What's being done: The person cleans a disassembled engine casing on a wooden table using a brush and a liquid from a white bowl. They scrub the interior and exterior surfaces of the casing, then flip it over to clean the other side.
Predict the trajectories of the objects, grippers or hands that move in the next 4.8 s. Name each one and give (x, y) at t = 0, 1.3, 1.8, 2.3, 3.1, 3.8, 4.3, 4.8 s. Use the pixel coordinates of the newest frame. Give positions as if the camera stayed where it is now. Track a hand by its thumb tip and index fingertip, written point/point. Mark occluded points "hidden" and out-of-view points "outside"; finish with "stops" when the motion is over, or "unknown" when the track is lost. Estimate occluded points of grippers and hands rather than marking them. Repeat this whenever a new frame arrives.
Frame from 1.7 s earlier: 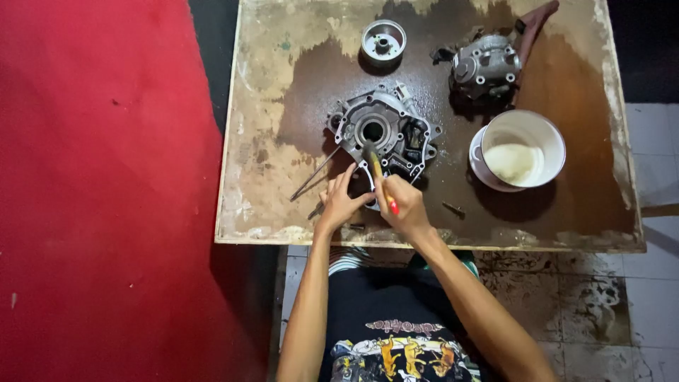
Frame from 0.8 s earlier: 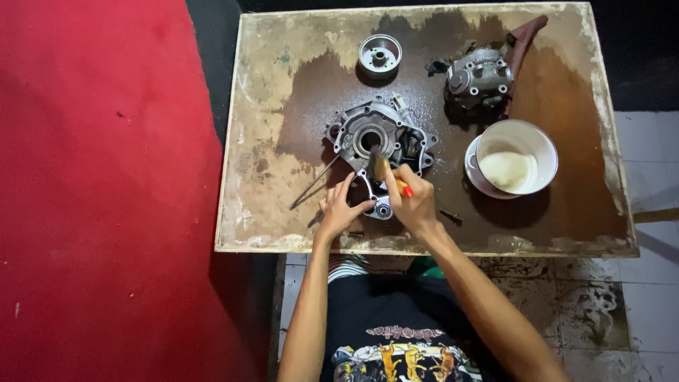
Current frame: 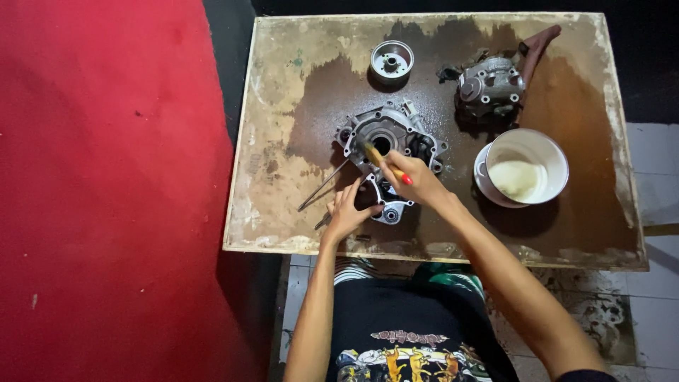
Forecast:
yellow paintbrush with red tip: (383, 161) (432, 184) (432, 185) (435, 173) (422, 183) (423, 181) (434, 181) (435, 172)
left hand: (383, 209)/(359, 177) (379, 200)/(357, 180) stops
right hand: (381, 167)/(388, 167) (436, 180)/(430, 186) (436, 177)/(431, 187) (441, 164)/(434, 174) (427, 180)/(422, 188) (421, 177)/(421, 186) (438, 174)/(432, 185) (438, 166)/(432, 173)

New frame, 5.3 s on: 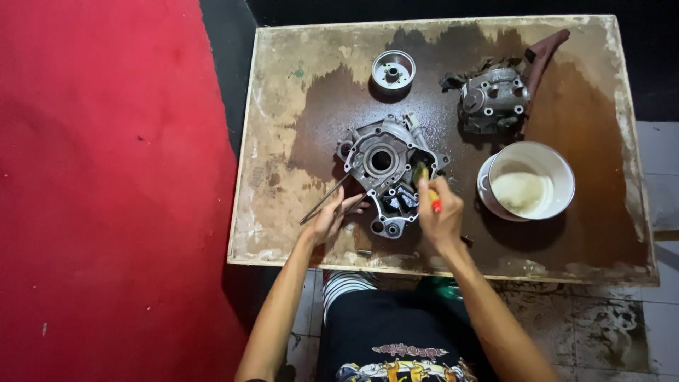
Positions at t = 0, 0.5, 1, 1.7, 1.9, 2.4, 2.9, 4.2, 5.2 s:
left hand: (341, 189)/(364, 195) (359, 198)/(359, 191) (370, 208)/(359, 195) stops
right hand: (426, 182)/(424, 191) (429, 181)/(428, 191) (439, 174)/(433, 184) (428, 181)/(424, 190) (429, 181)/(424, 191) (425, 189)/(422, 201) (437, 180)/(430, 189) (422, 189)/(418, 194) (425, 185)/(421, 191)

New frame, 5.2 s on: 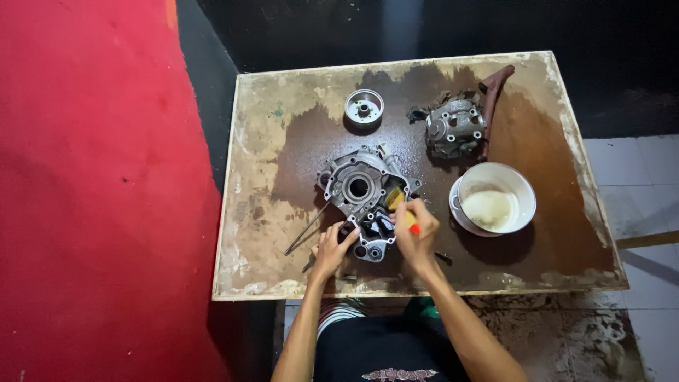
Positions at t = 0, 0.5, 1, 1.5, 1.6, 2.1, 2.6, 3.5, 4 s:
yellow paintbrush with red tip: (403, 211) (397, 220) (412, 210) (401, 213) (397, 219) (414, 221) (398, 202) (356, 207) (373, 187)
right hand: (403, 205)/(401, 210) (394, 213)/(393, 219) (412, 203)/(408, 207) (399, 206)/(396, 214) (395, 215)/(394, 221) (409, 215)/(409, 218) (392, 211)/(389, 201) (354, 196)/(354, 201) (369, 181)/(367, 188)

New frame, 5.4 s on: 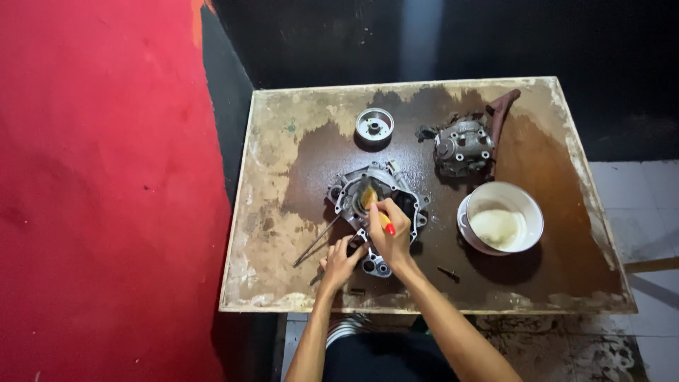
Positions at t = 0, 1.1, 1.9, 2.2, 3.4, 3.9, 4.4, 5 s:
yellow paintbrush with red tip: (377, 209) (381, 209) (403, 215) (402, 217) (410, 217) (409, 230) (410, 223) (412, 212)
right hand: (370, 208)/(370, 214) (374, 210)/(374, 213) (393, 219)/(394, 221) (390, 220)/(392, 223) (408, 217)/(408, 219) (406, 224)/(406, 227) (407, 219)/(405, 224) (406, 216)/(406, 215)

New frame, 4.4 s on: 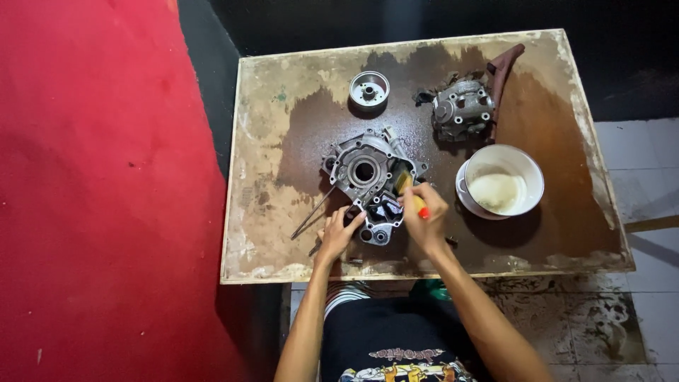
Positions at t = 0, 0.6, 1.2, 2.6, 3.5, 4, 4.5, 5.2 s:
yellow paintbrush with red tip: (412, 194) (414, 182) (419, 176) (419, 185) (407, 191) (416, 195) (426, 184) (424, 190)
right hand: (409, 190)/(407, 195) (407, 187)/(407, 186) (411, 184)/(407, 181) (413, 191)/(409, 185) (403, 194)/(397, 185) (414, 201)/(407, 196) (418, 184)/(411, 177) (415, 187)/(407, 183)

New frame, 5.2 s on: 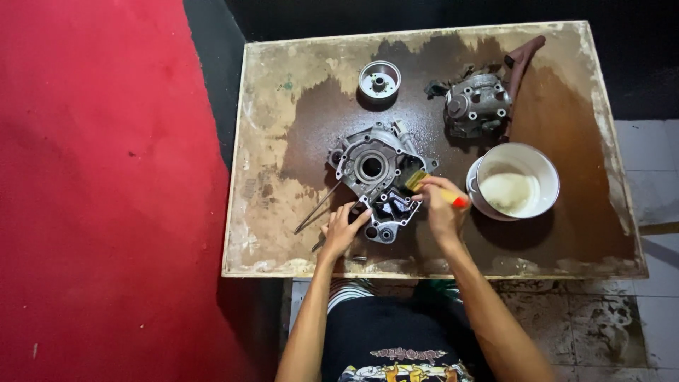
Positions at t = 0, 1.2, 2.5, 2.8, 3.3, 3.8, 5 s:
yellow paintbrush with red tip: (434, 189) (413, 202) (415, 198) (424, 189) (414, 198) (428, 181) (409, 187)
right hand: (425, 186)/(417, 181) (409, 202)/(400, 203) (412, 197)/(405, 197) (418, 187)/(411, 187) (413, 196)/(405, 199) (423, 184)/(414, 188) (411, 188)/(404, 189)

